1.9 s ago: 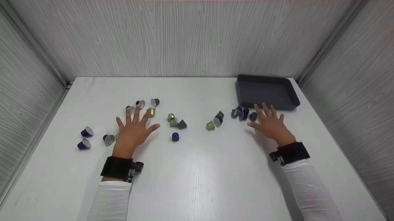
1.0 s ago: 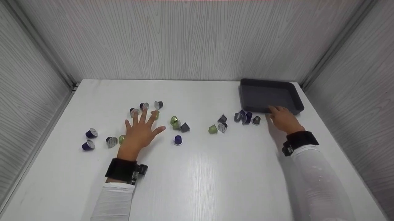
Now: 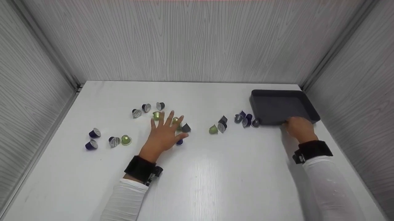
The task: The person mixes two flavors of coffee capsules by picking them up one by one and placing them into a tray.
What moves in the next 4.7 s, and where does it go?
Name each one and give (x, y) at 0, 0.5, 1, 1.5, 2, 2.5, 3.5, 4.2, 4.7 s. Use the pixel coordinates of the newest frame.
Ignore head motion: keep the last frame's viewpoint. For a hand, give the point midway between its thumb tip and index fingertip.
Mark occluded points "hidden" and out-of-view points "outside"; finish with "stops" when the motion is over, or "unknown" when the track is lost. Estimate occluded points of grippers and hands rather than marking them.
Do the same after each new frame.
dark gray tray: (284, 107) (285, 109) (287, 117) (288, 125) (289, 133) (288, 139) (267, 149) (253, 155) (246, 157)
left hand: (183, 122) (201, 128) (224, 134) (245, 142) (256, 148) (252, 152) (229, 165) (214, 175) (210, 148)
right hand: (281, 121) (271, 122) (275, 132) (273, 141) (271, 148) (271, 148) (295, 135) (281, 137) (273, 138)

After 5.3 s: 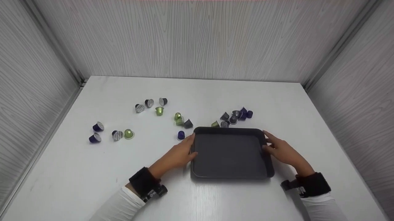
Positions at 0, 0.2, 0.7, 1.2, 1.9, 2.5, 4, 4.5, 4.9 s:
dark gray tray: (231, 153) (227, 154) (217, 156) (206, 156) (201, 156) stops
left hand: (193, 140) (189, 141) (177, 144) (168, 143) (165, 129) stops
right hand: (260, 135) (256, 136) (246, 136) (235, 136) (231, 136) (231, 135) (232, 115) (232, 118) (232, 119)

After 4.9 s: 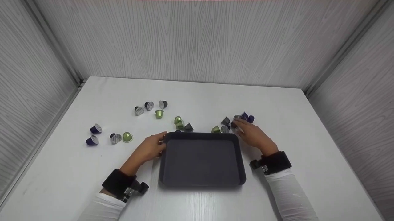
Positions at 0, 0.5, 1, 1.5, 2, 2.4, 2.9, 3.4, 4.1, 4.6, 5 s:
dark gray coffee capsule: (234, 125) (241, 128) (243, 131) (241, 128) (235, 131) (226, 141) (226, 153) stops
right hand: (233, 124) (236, 127) (238, 127) (237, 123) (228, 129) (222, 139) (225, 144) (225, 136) (236, 118) (240, 119) (240, 120)

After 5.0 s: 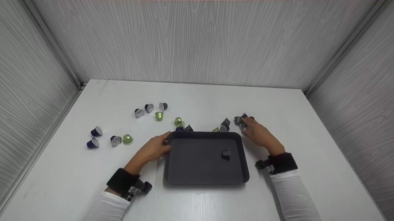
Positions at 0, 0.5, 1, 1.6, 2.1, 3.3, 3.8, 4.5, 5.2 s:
dark blue coffee capsule: (244, 125) (248, 129) (249, 132) (251, 132) (241, 133) (220, 149) (214, 150) stops
right hand: (240, 121) (244, 124) (245, 129) (247, 129) (236, 130) (215, 146) (214, 141) (215, 128) (212, 124)

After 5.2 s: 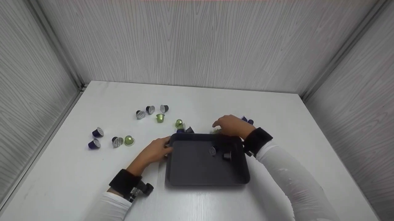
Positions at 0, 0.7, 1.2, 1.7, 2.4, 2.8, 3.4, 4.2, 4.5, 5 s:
green coffee capsule: (215, 131) (214, 129) (217, 127) (222, 126) (222, 138) (224, 143) (225, 148) (225, 145) stops
right hand: (213, 126) (212, 130) (215, 124) (218, 123) (220, 136) (222, 141) (223, 145) (222, 140) (219, 133) (221, 125)

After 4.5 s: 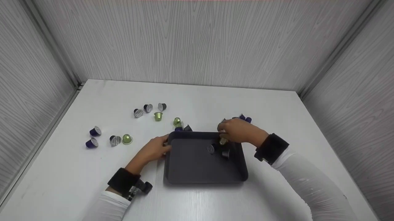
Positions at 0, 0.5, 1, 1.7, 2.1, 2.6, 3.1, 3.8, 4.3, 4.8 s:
dark capsule with silver lid: (222, 129) (222, 129) (222, 129) (223, 128) (227, 128) (231, 127) (230, 129) (230, 139) (231, 143) (232, 146)
right hand: (217, 131) (219, 123) (219, 124) (219, 126) (222, 125) (225, 125) (224, 126) (225, 135) (227, 141) (226, 143)

